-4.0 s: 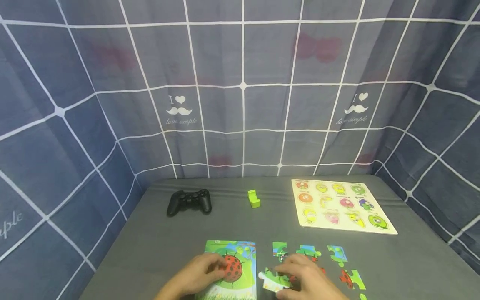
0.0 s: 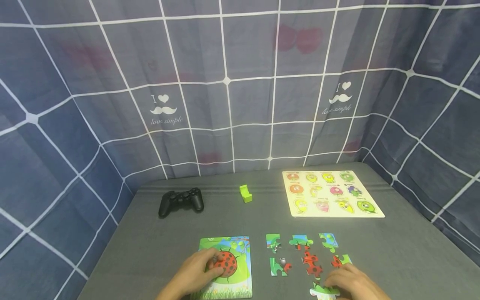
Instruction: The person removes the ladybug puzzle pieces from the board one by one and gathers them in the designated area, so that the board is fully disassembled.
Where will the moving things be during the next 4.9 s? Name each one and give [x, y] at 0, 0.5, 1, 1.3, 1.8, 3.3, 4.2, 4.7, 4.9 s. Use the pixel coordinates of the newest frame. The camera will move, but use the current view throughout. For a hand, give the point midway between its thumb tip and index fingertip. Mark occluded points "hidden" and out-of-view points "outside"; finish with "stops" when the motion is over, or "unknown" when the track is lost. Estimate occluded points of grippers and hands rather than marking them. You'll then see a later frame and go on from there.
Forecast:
pale grass puzzle corner piece: [203, 293] [203, 293] [203, 293] [203, 293] [202, 293] [293, 279] [282, 297] stops
left hand: [222, 271] [221, 271] [220, 271] [217, 268] [216, 268] stops
right hand: [325, 299] [321, 296] [235, 287] [213, 295] [208, 295] [290, 285] outside stops

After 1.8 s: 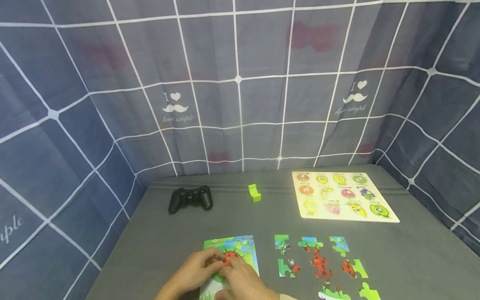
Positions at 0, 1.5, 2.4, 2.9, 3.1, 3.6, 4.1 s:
pale grass puzzle corner piece: [210, 291] [302, 282] [290, 299] [290, 299] [290, 299] [288, 299] hidden
right hand: [216, 292] [298, 288] outside stops

